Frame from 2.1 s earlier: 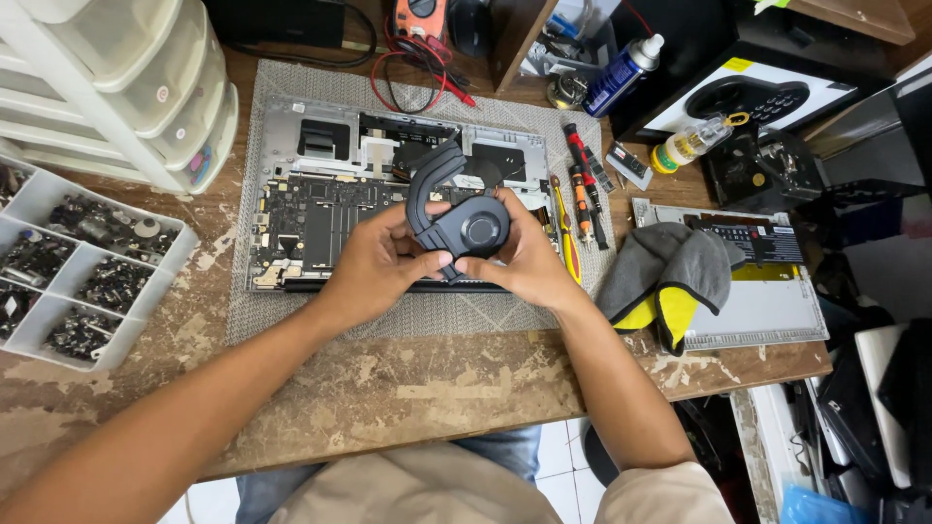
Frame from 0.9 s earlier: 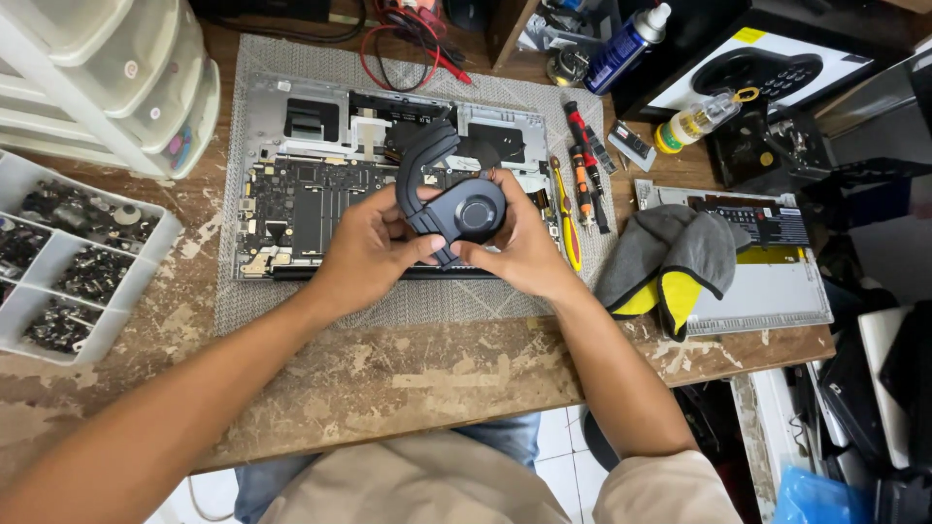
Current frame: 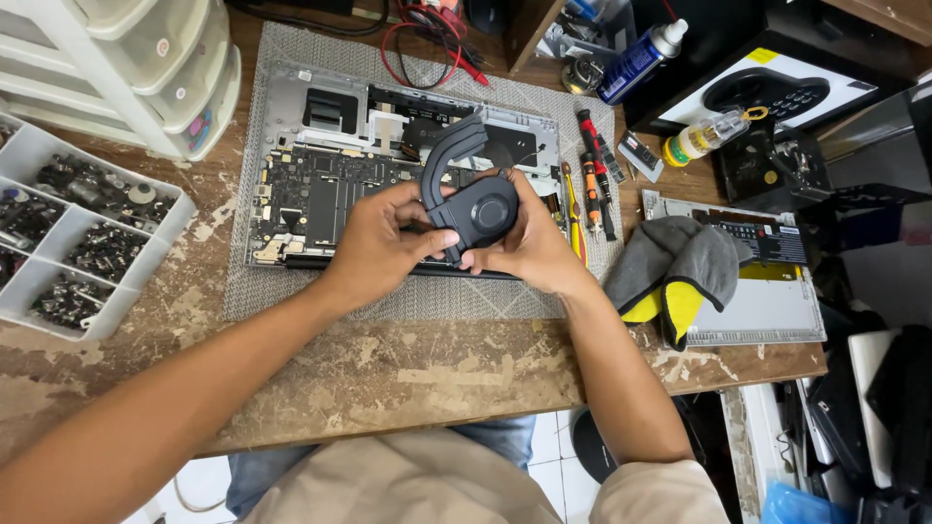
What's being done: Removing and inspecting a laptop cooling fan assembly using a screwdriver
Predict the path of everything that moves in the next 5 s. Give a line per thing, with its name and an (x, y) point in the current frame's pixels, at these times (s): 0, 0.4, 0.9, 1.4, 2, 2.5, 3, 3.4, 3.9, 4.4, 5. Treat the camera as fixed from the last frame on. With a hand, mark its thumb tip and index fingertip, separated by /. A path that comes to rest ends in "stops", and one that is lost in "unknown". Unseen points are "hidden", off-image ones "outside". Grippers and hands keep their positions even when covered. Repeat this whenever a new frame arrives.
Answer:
black laptop cooling fan with heat pipe: (472, 211) (472, 211) (471, 210) (477, 207) (470, 215) (481, 207) (472, 211) (468, 210) (467, 213) (468, 193) (462, 193)
left hand: (451, 238)/(450, 198) (449, 218)/(448, 211) (440, 213)/(445, 207) (429, 211)/(453, 199) (431, 214)/(436, 217) (449, 233)/(451, 206) (450, 221)/(449, 209) (432, 200)/(439, 225) (434, 203)/(444, 217) (456, 235)/(447, 215) (453, 230)/(450, 204)
right hand: (461, 266)/(472, 178) (458, 260)/(474, 175) (458, 259)/(474, 176) (464, 256)/(484, 173) (457, 265)/(473, 180) (469, 257)/(491, 170) (464, 255)/(489, 169) (465, 253)/(488, 171) (461, 263)/(487, 168) (492, 229)/(520, 152) (485, 229)/(486, 191)

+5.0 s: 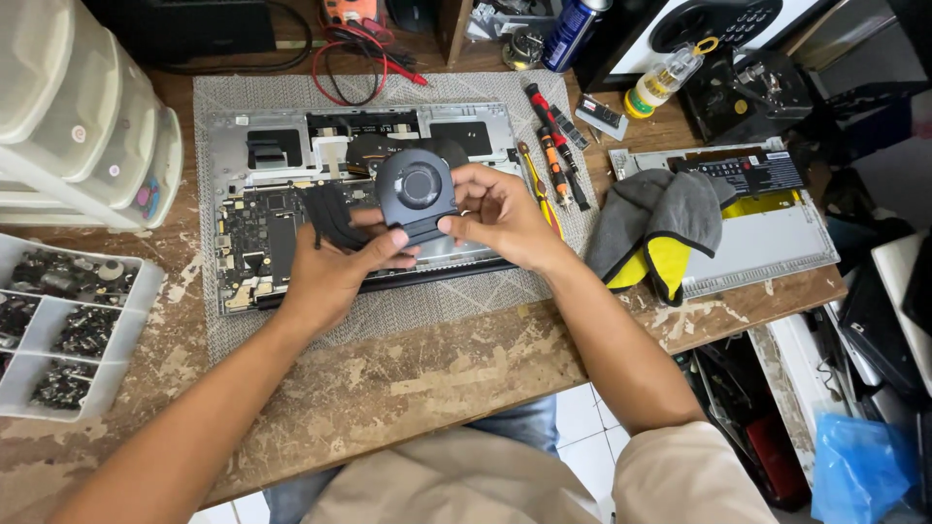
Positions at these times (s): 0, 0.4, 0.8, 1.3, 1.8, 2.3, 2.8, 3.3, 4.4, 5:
black laptop cooling fan with heat pipe: (408, 199) (413, 197) (416, 202) (416, 197) (408, 188) (393, 175) (390, 172) (394, 177) (416, 193) (419, 199)
small yellow-handled brush: (539, 192) (539, 192) (539, 192) (542, 209) (490, 199) (455, 217) (456, 216) (448, 228) (508, 186) (539, 213)
left hand: (405, 238)/(400, 213) (409, 249)/(393, 209) (402, 250)/(392, 207) (400, 246)/(393, 203) (393, 239)/(381, 191) (379, 227)/(362, 183) (388, 226)/(373, 184) (393, 227)/(378, 183) (393, 246)/(391, 206) (405, 246)/(399, 209)
right hand: (440, 229)/(433, 192) (447, 225)/(441, 187) (528, 156)/(540, 130) (535, 190)/(538, 179) (495, 201)/(489, 201) (455, 221)/(467, 230) (454, 221)/(465, 229) (443, 231)/(453, 238) (495, 189)/(497, 199) (528, 155)/(537, 145)

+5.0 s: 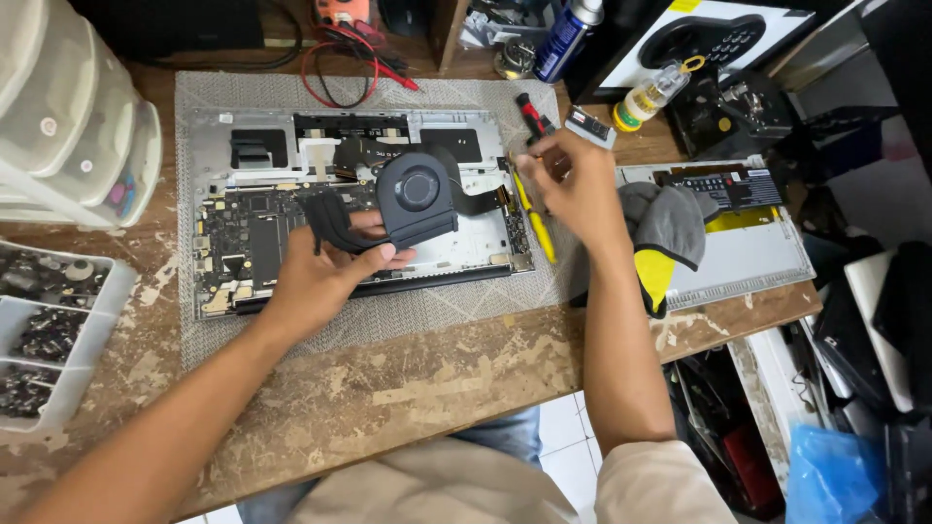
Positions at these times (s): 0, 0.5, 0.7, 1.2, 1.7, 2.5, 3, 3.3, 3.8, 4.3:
black laptop cooling fan with heat pipe: (408, 205) (421, 222) (418, 236) (426, 272) (442, 321) (451, 310) (451, 307) (455, 309) (435, 291) (426, 279)
opened laptop with exposed motherboard: (357, 201) (357, 201) (357, 201) (357, 201) (357, 201) (353, 178) (348, 165) stops
left hand: (392, 253)/(388, 215) (391, 255)/(390, 214) (397, 259)/(395, 206) (394, 265)/(400, 229) (389, 307)/(412, 266) (368, 278)/(394, 272) (356, 280)/(407, 256) (368, 305)/(409, 267) (347, 304)/(381, 274) (347, 305)/(380, 286)
right hand: (519, 164)/(528, 156) (445, 234)/(452, 224) (439, 243)/(447, 239) (432, 267)/(417, 245) (453, 310)/(439, 289) (448, 307)/(443, 278) (446, 307)/(436, 278) (450, 306)/(439, 279) (470, 254)/(433, 252) (477, 266)/(450, 264)

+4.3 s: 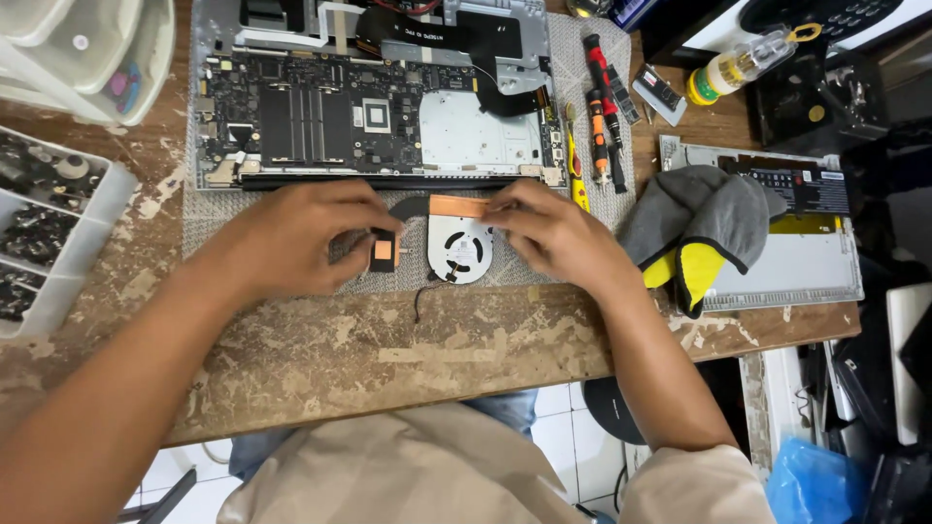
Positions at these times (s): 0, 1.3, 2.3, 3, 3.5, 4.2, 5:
black laptop cooling fan with heat pipe: (453, 237) (439, 251) (449, 248) (445, 250) (437, 244) (436, 248) (435, 251)
small yellow-handled brush: (575, 169) (589, 143) (517, 220) (520, 213) (515, 223) (482, 215) (474, 217)
left hand: (363, 254)/(402, 237) (395, 272)/(417, 228) (436, 280)/(441, 251) (435, 281)/(443, 234) (360, 269)/(326, 274) (363, 271)/(330, 280) (361, 276)/(335, 278)
right hand: (510, 231)/(481, 225) (598, 170)/(591, 131) (513, 223)/(517, 227) (519, 216)/(528, 221) (514, 224)/(526, 231) (480, 215)/(490, 223) (471, 221)/(480, 229)

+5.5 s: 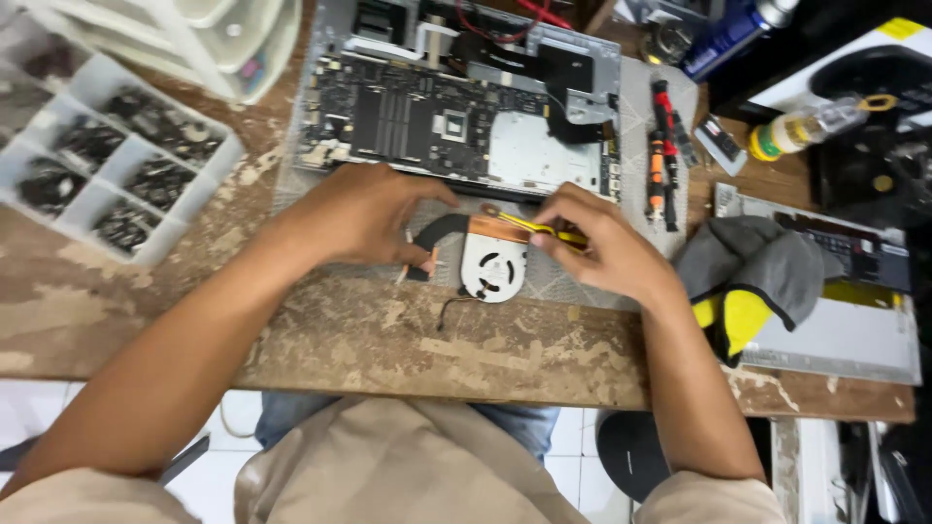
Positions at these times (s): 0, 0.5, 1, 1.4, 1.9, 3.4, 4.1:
small yellow-handled brush: (542, 229) (537, 235) (533, 235) (545, 221) (544, 226) (575, 223) (594, 223)
left hand: (424, 268)/(448, 209) (435, 265)/(457, 218) (437, 266)/(451, 224) (436, 272)/(448, 226) (443, 267)/(452, 221) stops
right hand: (537, 243)/(533, 225) (532, 244)/(534, 234) (537, 237)/(538, 241) (547, 225)/(552, 230) (552, 230)/(554, 236) (573, 229)/(575, 233) (588, 232)/(595, 234)

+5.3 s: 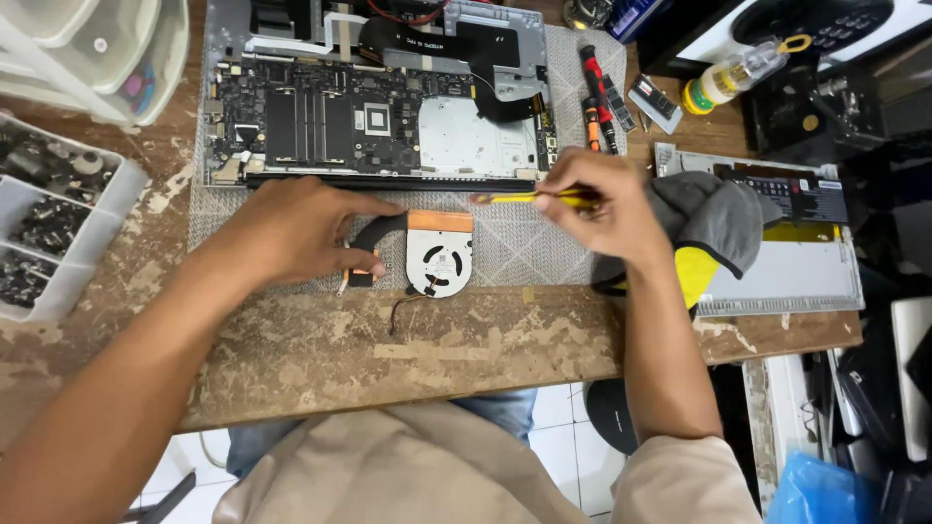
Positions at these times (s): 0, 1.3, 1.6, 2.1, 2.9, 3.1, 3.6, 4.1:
black laptop cooling fan with heat pipe: (433, 250) (427, 255) (428, 254) (433, 257) (440, 228) (429, 225) (457, 175) (453, 177)
small yellow-handled brush: (536, 198) (469, 277) (533, 258) (593, 271) (593, 271) hidden hidden hidden
left hand: (384, 265)/(390, 218) (353, 274)/(374, 234) (345, 292)/(368, 232) (337, 298)/(351, 239) (341, 265)/(355, 246) (349, 261)/(371, 273) (371, 226)/(378, 196) (394, 215)/(397, 161)
right hand: (537, 202)/(544, 205) (471, 273)/(470, 267) (532, 246)/(530, 238) (454, 321)/(450, 239) (458, 245)/(439, 214) (458, 202)/(448, 220) (495, 146)/(472, 150) (490, 166)/(472, 152)

